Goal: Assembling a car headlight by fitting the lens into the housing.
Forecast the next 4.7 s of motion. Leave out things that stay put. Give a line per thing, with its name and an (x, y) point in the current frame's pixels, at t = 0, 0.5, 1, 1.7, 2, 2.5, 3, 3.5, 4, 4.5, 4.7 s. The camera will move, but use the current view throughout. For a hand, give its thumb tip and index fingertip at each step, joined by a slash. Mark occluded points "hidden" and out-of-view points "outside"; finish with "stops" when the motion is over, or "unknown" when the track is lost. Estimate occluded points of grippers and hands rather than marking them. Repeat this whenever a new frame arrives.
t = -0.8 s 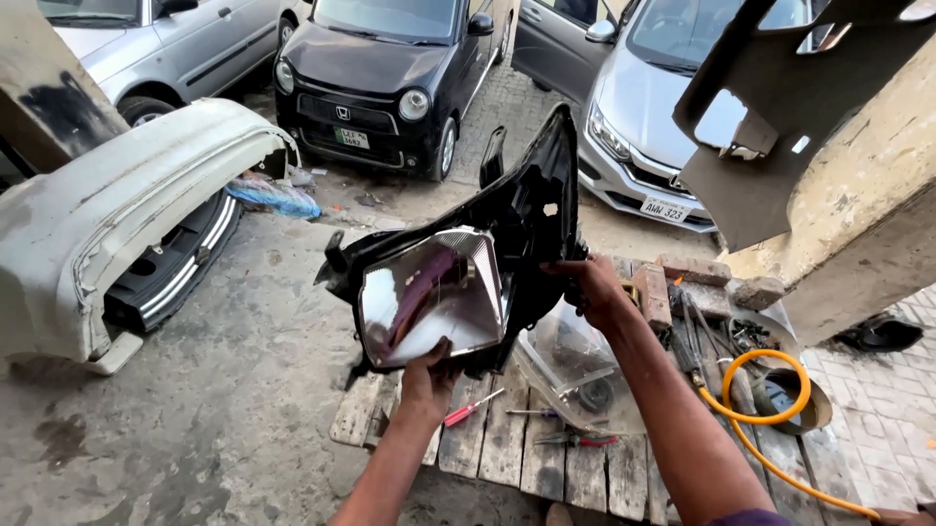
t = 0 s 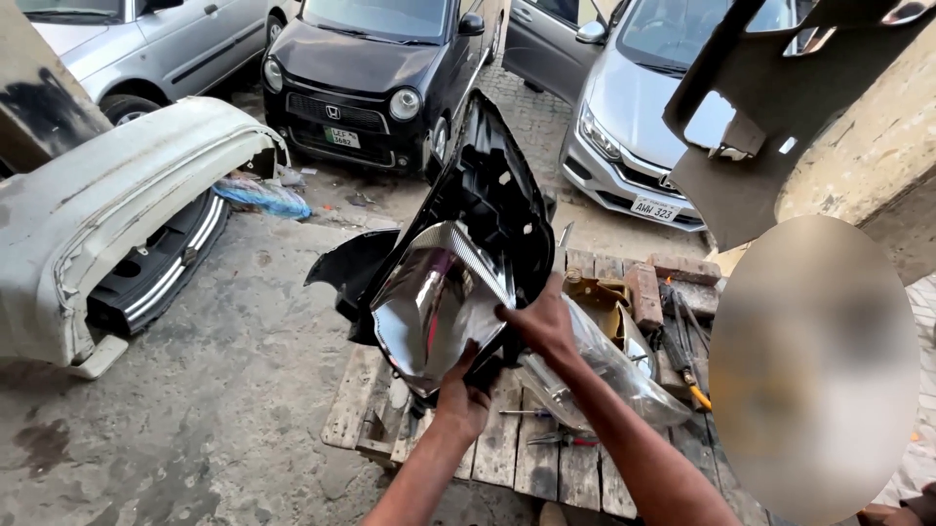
black headlight housing with chrome reflector: (461, 270) (460, 322) (468, 360) (482, 359) (484, 355) (484, 354) (486, 343) (481, 338) (500, 320) (484, 329) (484, 335)
left hand: (472, 343)/(481, 348) (489, 326)/(509, 251) (498, 357)/(518, 300) (477, 366)/(508, 285) (471, 359)/(512, 289) (475, 351)/(511, 296) (468, 304)/(404, 291) (453, 296)/(437, 299) (498, 316)/(448, 269) (475, 319)/(460, 269) (472, 331)/(466, 274)
right hand: (489, 309)/(533, 289) (489, 326)/(517, 291) (493, 361)/(517, 329) (490, 367)/(522, 336) (491, 367)/(522, 338) (493, 359)/(524, 336) (513, 359)/(533, 331) (516, 352)/(541, 327) (549, 323)/(557, 302) (529, 345)/(548, 330) (530, 350)/(545, 342)

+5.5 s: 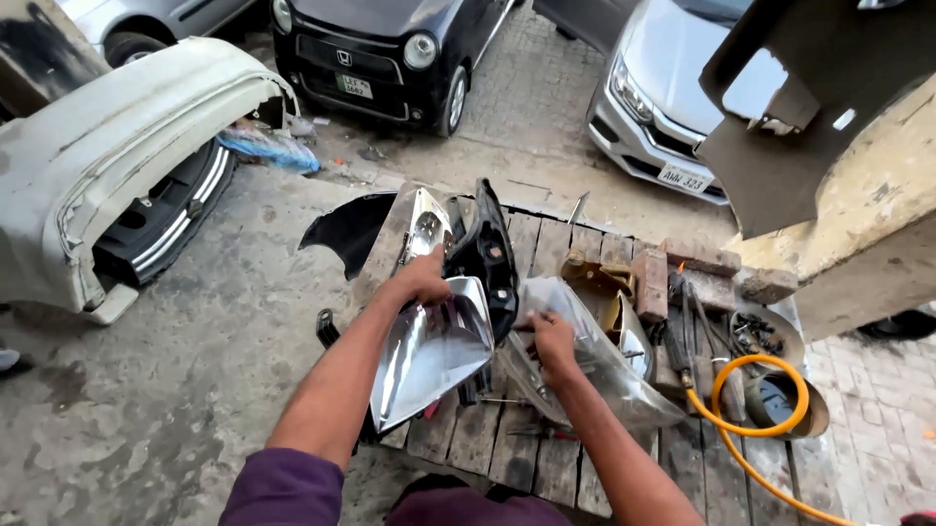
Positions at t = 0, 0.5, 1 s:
black headlight housing with chrome reflector: (453, 319) (436, 315) (418, 313)
clear plastic headlight lens: (588, 362) (574, 354) (561, 346)
left hand: (446, 299)/(441, 248) (423, 297)/(429, 262) (397, 293)/(401, 263)
right hand: (531, 308)/(526, 317) (485, 397)/(481, 399) (500, 324)/(497, 328)

